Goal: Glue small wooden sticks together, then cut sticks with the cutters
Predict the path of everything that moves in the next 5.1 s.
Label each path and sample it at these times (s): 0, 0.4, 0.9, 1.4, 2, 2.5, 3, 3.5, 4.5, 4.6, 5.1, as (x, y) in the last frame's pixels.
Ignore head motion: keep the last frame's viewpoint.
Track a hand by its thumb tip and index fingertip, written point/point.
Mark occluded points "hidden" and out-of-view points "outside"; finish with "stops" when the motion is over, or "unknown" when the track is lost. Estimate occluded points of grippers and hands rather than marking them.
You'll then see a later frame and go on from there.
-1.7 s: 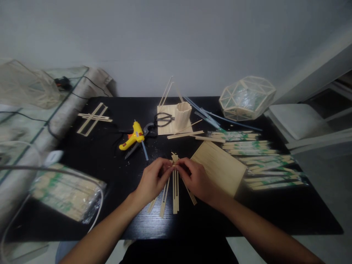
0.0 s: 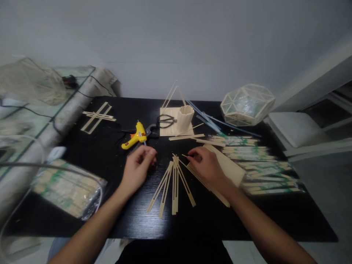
yellow hot glue gun: (137, 136) (137, 136) (138, 135) (121, 140) (111, 140) (112, 141) (111, 141) (102, 146) stops
black-handled cutters: (146, 134) (146, 134) (146, 134) (146, 134) (146, 134) (146, 134) (146, 134) (146, 134) (146, 134) (146, 134) (144, 122)
wooden chopstick: hidden hidden hidden hidden hidden (231, 133) (245, 125) (202, 127) (230, 138) (229, 138) (237, 133)
clear and green chopstick wrapper: hidden hidden hidden hidden hidden (231, 133) (244, 125) (201, 127) (230, 138) (229, 138) (237, 132)
left hand: (156, 151)/(155, 156) (128, 140)/(125, 137) (132, 147)/(131, 142) (109, 147)/(110, 143) (100, 148)/(101, 145) (101, 149)/(102, 146) (102, 149)/(102, 144) (141, 140)/(133, 127) (139, 144)/(136, 130) (138, 144)/(136, 130) (151, 134)/(146, 139)
right hand: (189, 156)/(188, 156) (195, 134)/(191, 131) (197, 136)/(194, 133) (222, 140)/(217, 139) (228, 143)/(223, 142) (232, 136)/(229, 134) (246, 127)/(248, 116) (201, 128)/(203, 123) (234, 141)/(232, 140) (235, 142)/(231, 141) (240, 138)/(238, 135)

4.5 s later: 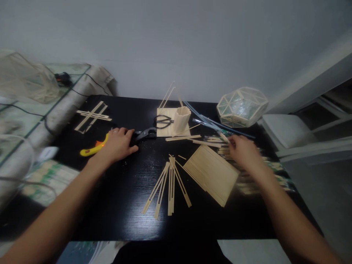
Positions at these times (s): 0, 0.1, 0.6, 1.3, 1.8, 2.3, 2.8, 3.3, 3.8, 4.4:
black-handled cutters: (142, 135) (143, 135) (141, 123) (136, 131) (135, 133) (137, 134) (128, 132) (130, 131) (125, 128) (132, 131)
wooden chopstick: (225, 139) (224, 139) (233, 134) (181, 132) (177, 133) (176, 134) (162, 142) (167, 146) stops
wooden chopstick: hidden hidden hidden hidden hidden hidden (160, 141) (165, 146) stops
clear and green chopstick wrapper: (225, 139) (224, 139) (232, 134) (175, 139) (172, 142) (173, 141) (168, 144) (182, 150) (211, 121) (202, 124)
left hand: (135, 145)/(132, 130) (134, 144)/(133, 130) (147, 135)/(143, 140) (150, 141)/(144, 146) (151, 142)/(145, 150) (151, 143)/(146, 151) (146, 140)/(146, 140) (145, 140)/(143, 144) (145, 138)/(141, 142) (147, 140)/(146, 144)
right hand: (230, 142)/(227, 141) (230, 143)/(227, 142) (235, 139)/(233, 136) (180, 132)/(179, 130) (175, 135)/(175, 134) (175, 136)/(173, 136) (170, 146)/(165, 144) (183, 150)/(182, 154) (217, 125)/(215, 123) (182, 148)/(179, 147)

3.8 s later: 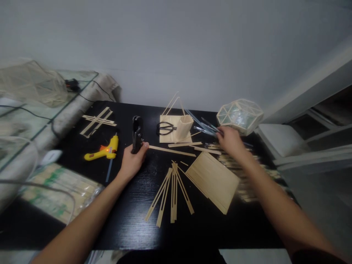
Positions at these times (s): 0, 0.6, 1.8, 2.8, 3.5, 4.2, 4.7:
black-handled cutters: (137, 134) (142, 136) (147, 138) (168, 154) (170, 154) (169, 155) (168, 157)
wooden chopstick: (171, 150) (169, 152) (208, 143) (189, 153) (188, 153) stops
wooden chopstick: (169, 151) (167, 153) (175, 158) stops
clear and green chopstick wrapper: (212, 129) (205, 131) stops
left hand: (149, 143)/(145, 147) (152, 146)/(149, 149) (151, 146)/(149, 146) (165, 161)/(165, 156) (165, 163)/(166, 157) (163, 164)/(162, 163) (163, 164)/(166, 159)
right hand: (218, 133)/(215, 131) (184, 154)/(182, 153) (202, 136)/(202, 130) (180, 151)/(179, 151) (178, 151)/(177, 153) (177, 151)/(180, 158) (178, 153)/(183, 165)

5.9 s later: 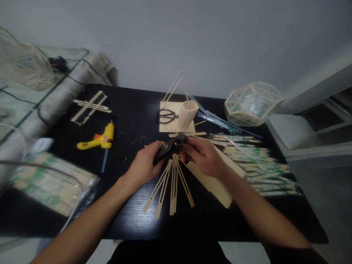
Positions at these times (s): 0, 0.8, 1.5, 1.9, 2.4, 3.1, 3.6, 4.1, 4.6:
black-handled cutters: (169, 148) (171, 145) (160, 139) (167, 142) (170, 144) stops
left hand: (162, 157)/(168, 149) (163, 156)/(161, 158) (169, 152)/(160, 159) (163, 153)/(164, 146) (159, 155)/(160, 146) (156, 155)/(157, 149) (157, 155)/(157, 152) (157, 155)/(157, 153) (158, 154)/(159, 148)
right hand: (180, 144)/(181, 156) (181, 140)/(181, 152) (181, 138)/(177, 148) (181, 137)/(180, 148) (181, 139)/(184, 151) stops

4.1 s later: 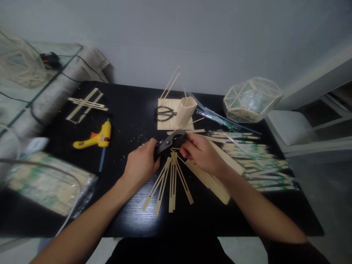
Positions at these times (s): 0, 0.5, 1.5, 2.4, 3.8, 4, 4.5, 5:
black-handled cutters: (169, 143) (169, 142) (167, 143) (162, 140) (158, 135) (164, 140) stops
left hand: (155, 153)/(155, 151) (156, 152)/(157, 146) (155, 151)/(155, 143) (155, 148)/(154, 143) (167, 147)/(163, 152) (170, 153)/(166, 158) (171, 153)/(171, 154) (171, 154)/(168, 159)
right hand: (178, 137)/(182, 148) (179, 137)/(183, 149) (175, 146)/(173, 144) (266, 93)/(263, 94) (171, 144)/(171, 136) (168, 148)/(168, 140) (176, 140)/(175, 143) (172, 145)/(171, 140)

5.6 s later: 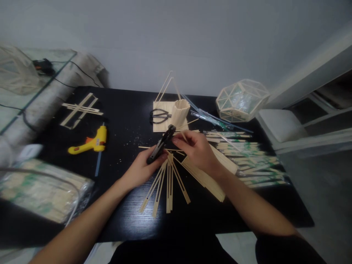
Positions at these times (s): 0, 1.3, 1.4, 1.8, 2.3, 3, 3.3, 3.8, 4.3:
black-handled cutters: (161, 144) (162, 144) (162, 144) (158, 142) (156, 143) (153, 140) (151, 138) (151, 138) (148, 136)
wooden chopstick: (188, 142) (196, 147) (196, 147) (193, 149) (189, 150) (183, 148) (219, 130) (258, 100) hidden
left hand: (167, 155)/(167, 155) (167, 155)/(168, 156) (167, 155)/(168, 155) (165, 155)/(168, 153) (163, 160)/(161, 159) (162, 155)/(164, 151) (161, 153)/(166, 145) (161, 152)/(166, 145) (160, 149)/(162, 147)
right hand: (172, 140)/(172, 141) (175, 136)/(176, 138) (176, 135)/(177, 137) (176, 134)/(177, 139) (171, 139)/(172, 142) (165, 148)/(167, 151) (205, 119)/(206, 120) (247, 104)/(247, 102) unknown

